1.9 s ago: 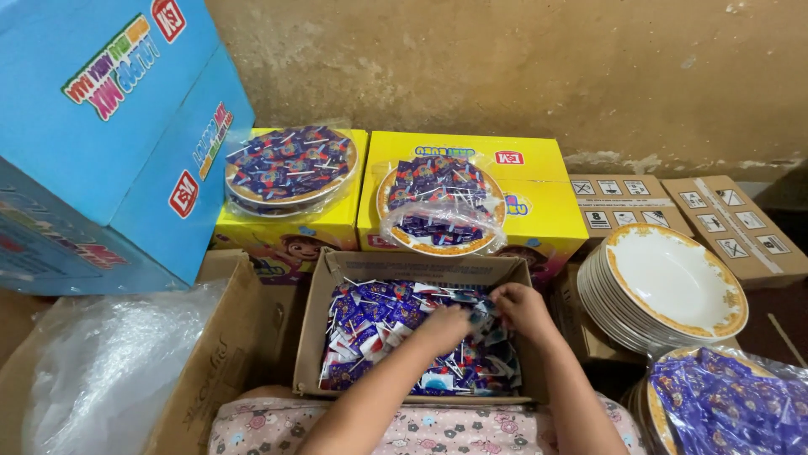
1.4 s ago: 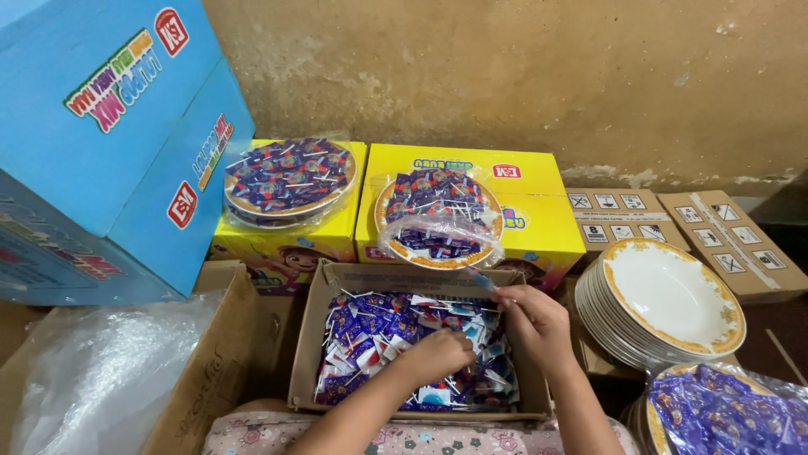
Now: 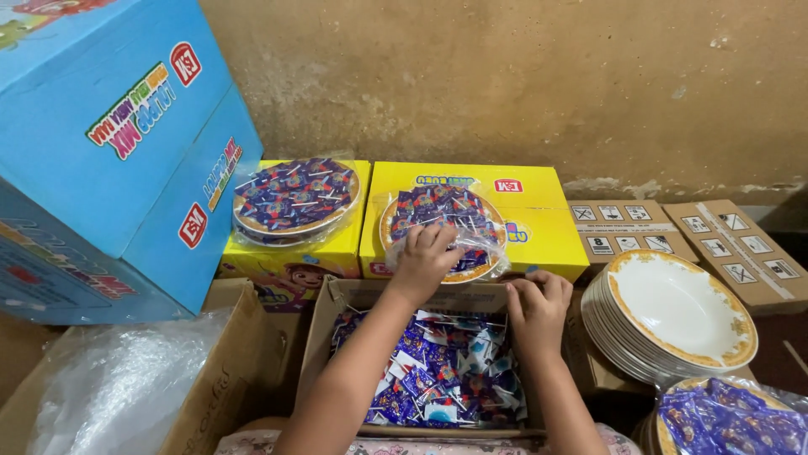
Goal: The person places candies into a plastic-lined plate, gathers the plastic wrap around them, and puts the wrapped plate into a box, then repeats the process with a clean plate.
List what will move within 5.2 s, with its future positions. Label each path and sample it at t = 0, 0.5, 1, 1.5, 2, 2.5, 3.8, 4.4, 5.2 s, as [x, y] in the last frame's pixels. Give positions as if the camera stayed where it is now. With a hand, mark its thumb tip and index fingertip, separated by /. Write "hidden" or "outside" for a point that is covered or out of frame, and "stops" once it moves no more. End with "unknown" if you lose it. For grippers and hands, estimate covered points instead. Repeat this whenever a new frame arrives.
purple wrapped lollipop: hidden hidden hidden hidden [473, 320] [502, 289] hidden hidden hidden
left hand: [462, 250]/[456, 254] [465, 268]/[457, 252] [469, 314]/[469, 311] [466, 331]/[464, 332] [461, 344]/[467, 331] [424, 274]/[421, 265] [443, 284]/[434, 258] [439, 360]/[445, 351] [436, 352]/[449, 344]
right hand: [512, 285]/[515, 290] [497, 294]/[502, 298] [486, 327]/[487, 328] [484, 336]/[479, 325] [493, 344]/[470, 317] [509, 298]/[504, 283] [474, 286]/[471, 270] [486, 383]/[455, 341] [485, 300]/[486, 289]

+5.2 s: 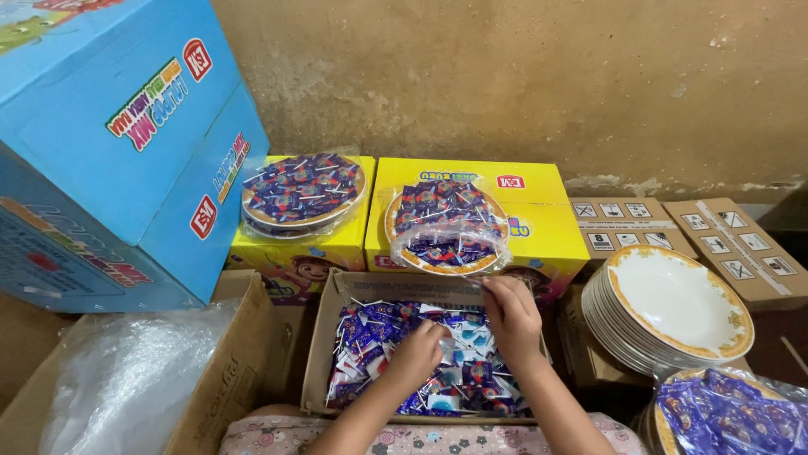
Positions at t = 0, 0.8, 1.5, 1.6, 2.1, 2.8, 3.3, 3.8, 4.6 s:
gold-rimmed plate filled with lollipops: [447, 227] [447, 227] [447, 227] [447, 227] [447, 227] [447, 227] [447, 227] [434, 216] [438, 221]
clear plastic bag around lollipop plate: [448, 240] [448, 240] [448, 240] [448, 240] [448, 240] [439, 240] [435, 243] stops
left hand: [436, 345]/[449, 337] [406, 267]/[419, 259] [433, 259]/[434, 259] [438, 262]/[439, 263] [419, 264]/[423, 243] [408, 276]/[401, 265] [417, 291]/[409, 275] [413, 325]/[414, 326] [463, 297]/[454, 274]
right hand: [485, 292]/[485, 281] [451, 281]/[450, 263] [495, 292]/[492, 277] [492, 292]/[489, 279] [443, 291]/[442, 262] [445, 266]/[437, 259] [447, 263]/[441, 263] [445, 268]/[436, 246] [498, 261]/[500, 244]

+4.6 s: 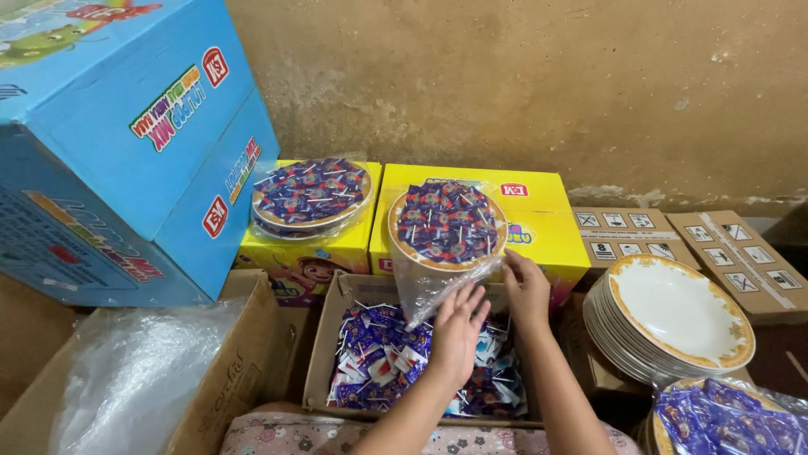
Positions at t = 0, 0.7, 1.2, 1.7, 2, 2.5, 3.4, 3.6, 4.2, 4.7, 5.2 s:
gold-rimmed plate filled with lollipops: [447, 226] [459, 223] [467, 221] [470, 218] [470, 218] [474, 224] [477, 228] [477, 230] [473, 231] [471, 233] [479, 243]
clear plastic bag around lollipop plate: [442, 253] [452, 249] [461, 250] [465, 249] [466, 253] [468, 261] [472, 269] [470, 270] [471, 268] [471, 245] [479, 243]
left hand: [470, 301]/[461, 279] [452, 284]/[438, 263] [452, 280]/[428, 260] [399, 278]/[415, 269] [406, 314]/[390, 305] [404, 317]/[400, 315] [397, 340]/[401, 322] [395, 345]/[403, 340] [416, 232]/[396, 243] [428, 253]/[419, 258] [443, 269]/[436, 269]
right hand: [505, 268]/[507, 251] [479, 302]/[488, 298] [487, 325]/[493, 332] [514, 308]/[522, 312] [523, 315]/[529, 317] [515, 348]/[518, 346] [536, 359]/[542, 345] [523, 372]/[524, 353] [527, 248]/[511, 268] [504, 257]/[516, 261] [504, 274]/[520, 271]

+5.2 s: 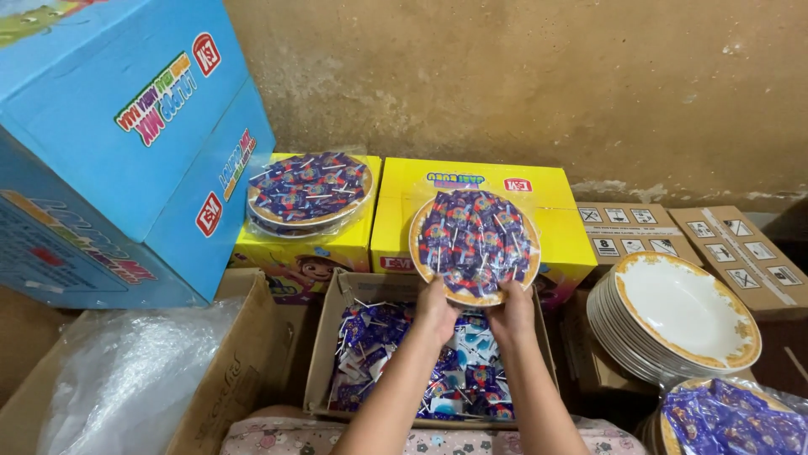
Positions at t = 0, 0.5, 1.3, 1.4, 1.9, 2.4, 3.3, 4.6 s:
gold-rimmed plate filled with lollipops: [475, 248] [472, 276] [351, 194] [333, 172] [324, 164] stops
clear plastic bag around lollipop plate: [475, 248] [472, 276] [352, 192] [334, 170] [324, 164] stops
empty white gold-rimmed plate: [687, 313] [687, 313] [687, 313] [687, 313] [687, 313] [687, 313] [393, 207] [329, 328]
left hand: [437, 275]/[429, 273] [395, 290]/[436, 279] [264, 191]/[296, 188] [256, 176]/[281, 180] [264, 167]/[266, 179] [281, 187]/[267, 172] [364, 215]/[334, 213] [286, 335]/[274, 335]
right hand: [501, 280]/[517, 276] [501, 321]/[517, 295] [414, 193]/[407, 183] [388, 156]/[383, 150] [361, 150]/[369, 140] [368, 168]/[375, 152] [417, 208]/[439, 200] [359, 313]/[365, 307]

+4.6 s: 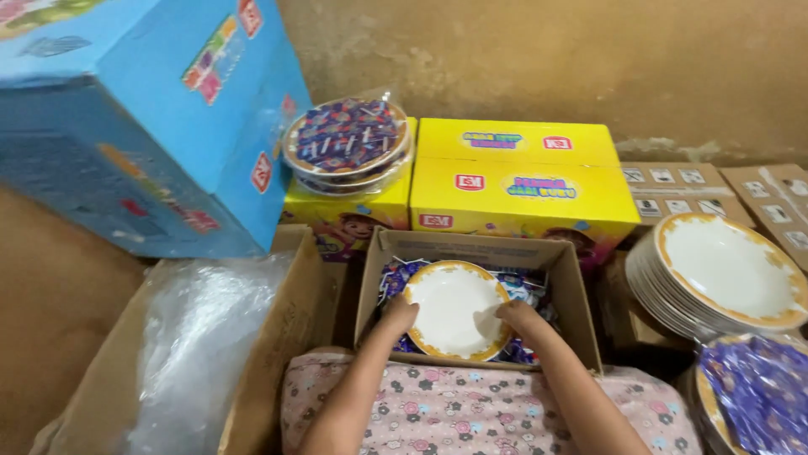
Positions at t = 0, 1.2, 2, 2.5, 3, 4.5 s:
empty white gold-rimmed plate: [457, 311] [570, 346] [570, 346] [570, 346] [570, 346] outside
clear plastic bag: hidden [336, 289] [611, 361] [661, 303] [650, 300] [680, 328]
left hand: [421, 304]/[408, 299] [379, 317]/[381, 299] [559, 439]/[550, 441] [554, 316]/[585, 305] [608, 339]/[578, 284] [593, 301]/[585, 305]
right hand: [499, 311]/[503, 306] [473, 303]/[466, 299] [786, 330]/[674, 332] [775, 343]/[783, 319] [669, 325]/[668, 325] outside/[691, 400]

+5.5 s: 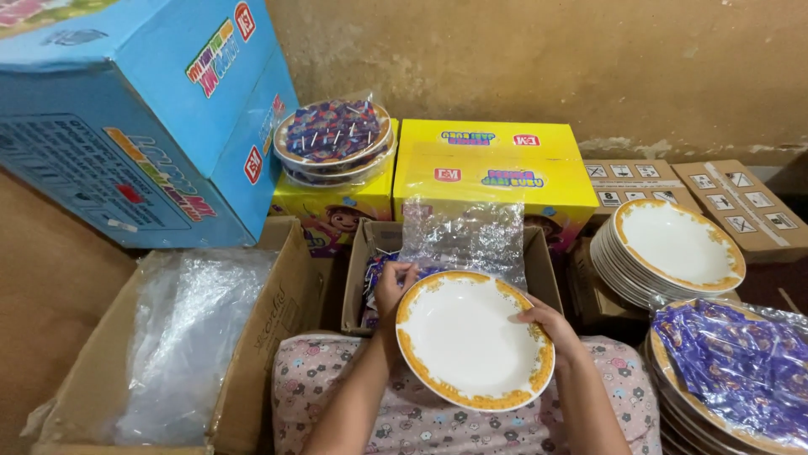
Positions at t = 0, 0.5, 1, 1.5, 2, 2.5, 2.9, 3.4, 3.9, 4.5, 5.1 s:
empty white gold-rimmed plate: [475, 340] [476, 317] [487, 300] [461, 302] [449, 291] [455, 306] [458, 292] [459, 293] [459, 292] [467, 302] [460, 304]
clear plastic bag: [463, 240] [475, 243] [473, 256] [463, 297] [464, 330] [468, 350] [460, 331] [465, 318] [464, 312] [465, 326] [466, 325]
left hand: [417, 267]/[412, 270] [415, 274]/[409, 267] [431, 328]/[421, 307] [410, 351]/[414, 342] [395, 364]/[405, 359] [391, 355]/[402, 350] [423, 365]/[414, 339] [463, 355]/[435, 322] [416, 302]/[422, 301] [430, 347]/[414, 321] [408, 321]/[410, 313]
right hand: [514, 320]/[502, 293] [524, 315]/[524, 291] [534, 314]/[540, 304] [535, 326]/[535, 322] [545, 363]/[541, 345] [541, 352]/[536, 344] [517, 363]/[518, 333] [518, 305]/[516, 299] [507, 308]/[504, 304] [508, 333]/[519, 304] [518, 328]/[516, 318]

